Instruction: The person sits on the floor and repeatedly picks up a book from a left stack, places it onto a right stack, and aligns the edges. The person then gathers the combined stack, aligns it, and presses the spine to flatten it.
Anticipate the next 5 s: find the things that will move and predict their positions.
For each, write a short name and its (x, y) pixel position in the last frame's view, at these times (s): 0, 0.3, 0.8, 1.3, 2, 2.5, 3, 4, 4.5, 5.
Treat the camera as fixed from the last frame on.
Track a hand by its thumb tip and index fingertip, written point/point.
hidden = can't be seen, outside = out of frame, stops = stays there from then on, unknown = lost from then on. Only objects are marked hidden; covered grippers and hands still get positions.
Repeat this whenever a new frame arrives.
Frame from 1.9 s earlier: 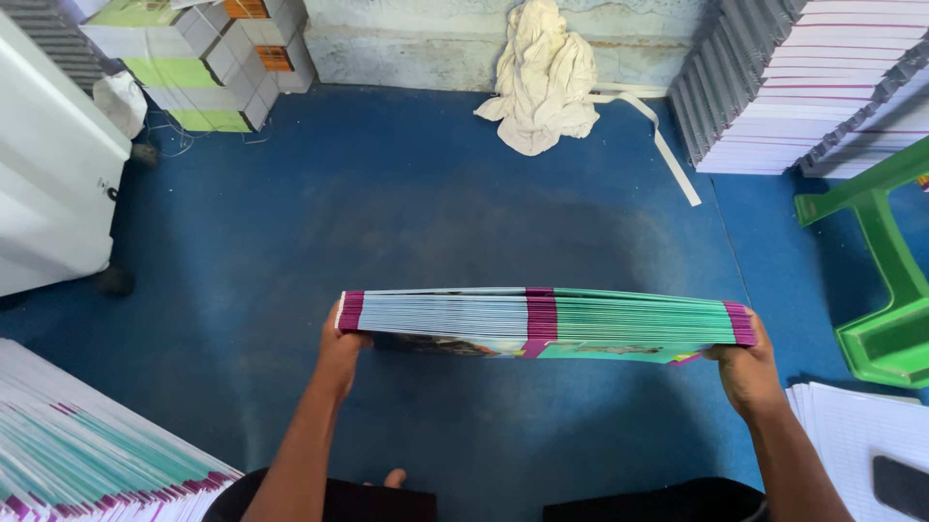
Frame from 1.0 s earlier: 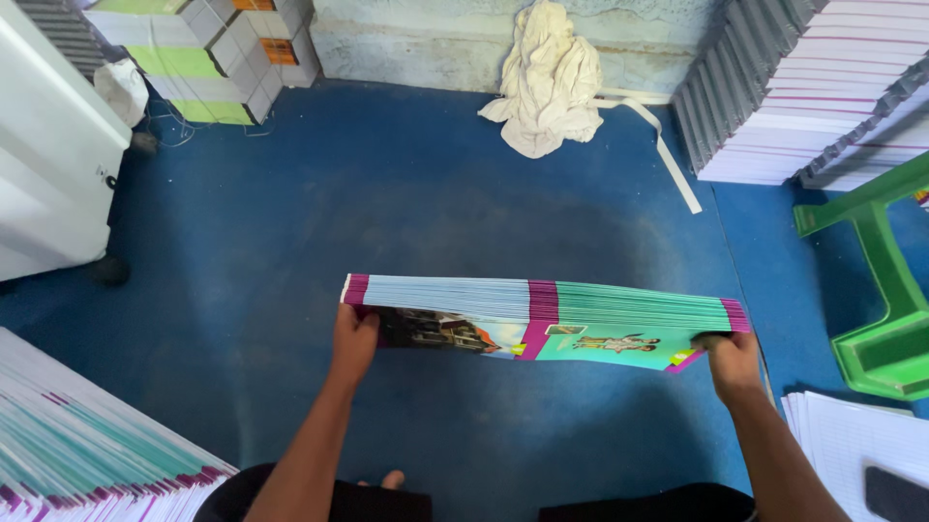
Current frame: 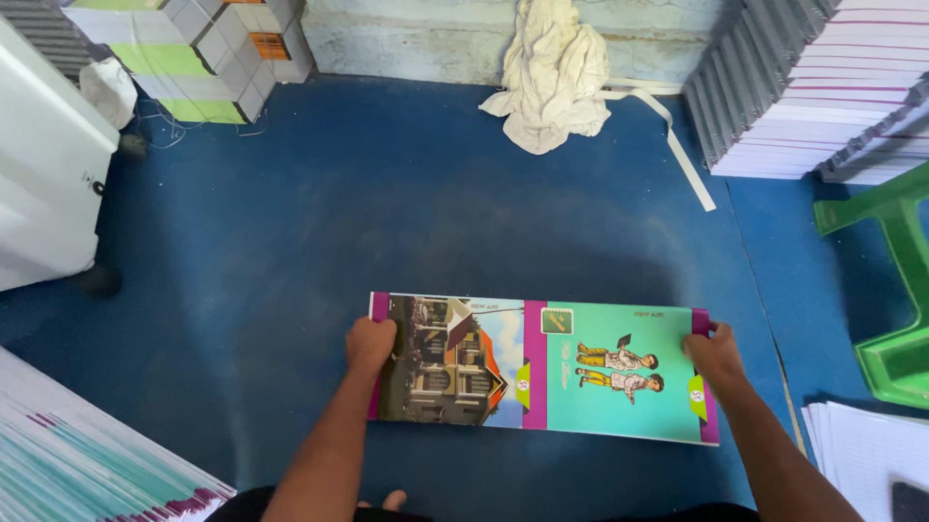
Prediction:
left hand: (385, 325)/(378, 327) (387, 326)/(375, 327) (396, 318)/(370, 323) (422, 325)/(397, 296) (464, 344)/(448, 308) (460, 345)/(447, 310) (461, 341)/(448, 309) (453, 345)/(408, 290) (446, 352)/(412, 291) (447, 351)/(414, 292)
right hand: (689, 342)/(706, 327) (660, 336)/(694, 326) (656, 333)/(671, 332) (656, 334)/(681, 340) (598, 327)/(631, 287) (473, 358)/(477, 297) (467, 373)/(462, 299) (472, 377)/(465, 297) (472, 377)/(464, 297) (463, 357)/(433, 295)

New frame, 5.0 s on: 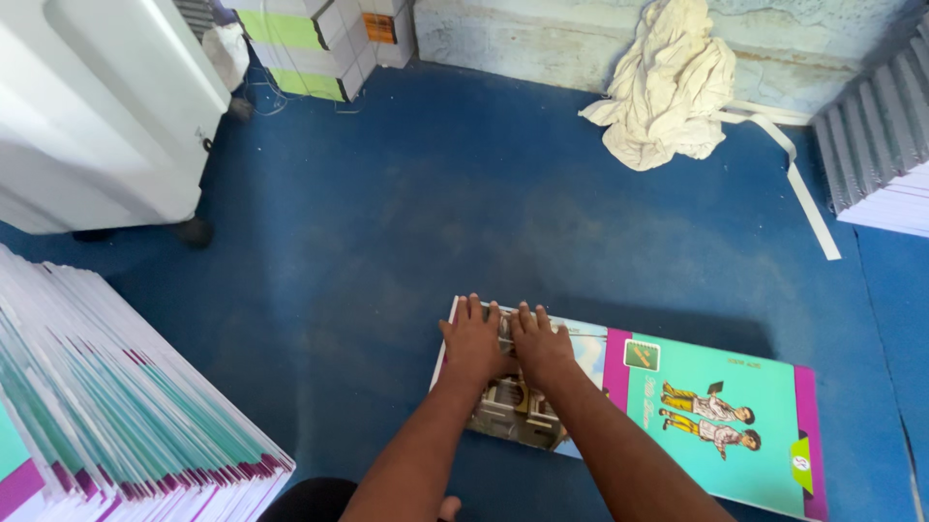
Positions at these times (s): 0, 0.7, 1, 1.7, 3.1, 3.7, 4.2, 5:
left hand: (521, 368)/(493, 300) (514, 358)/(510, 297) (513, 360)/(511, 302) (510, 357)/(499, 306) (542, 409)/(576, 325) (540, 383)/(572, 327) (546, 356)/(572, 327) (558, 377)/(576, 327)
right hand: (533, 377)/(511, 306) (544, 401)/(510, 316) (543, 402)/(511, 314) (539, 405)/(540, 317) (542, 406)/(589, 323) (548, 398)/(591, 330) (617, 410)/(663, 341) (610, 409)/(658, 342)

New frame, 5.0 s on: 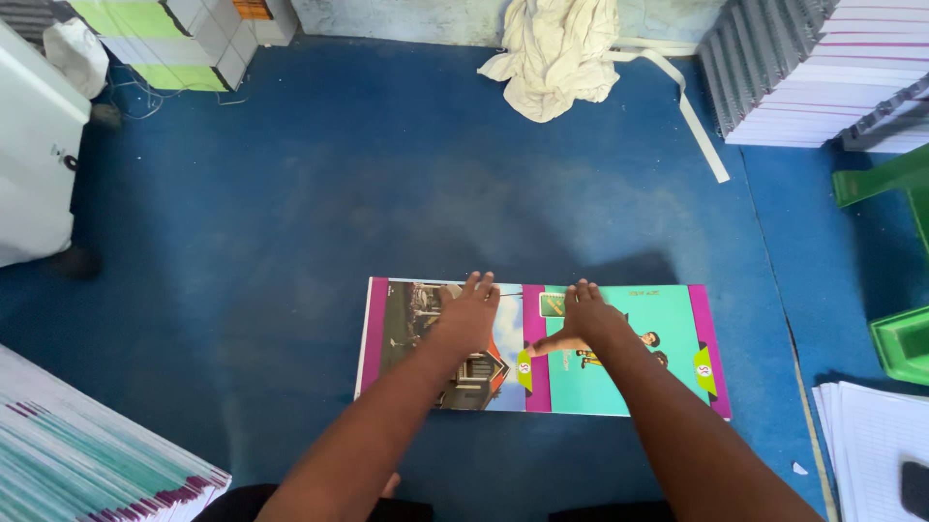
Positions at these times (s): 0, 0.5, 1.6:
left hand: (481, 336)/(493, 285) (534, 358)/(553, 291) (559, 325)/(575, 291)
right hand: (531, 358)/(571, 285) (542, 370)/(570, 284) (587, 355)/(602, 286)

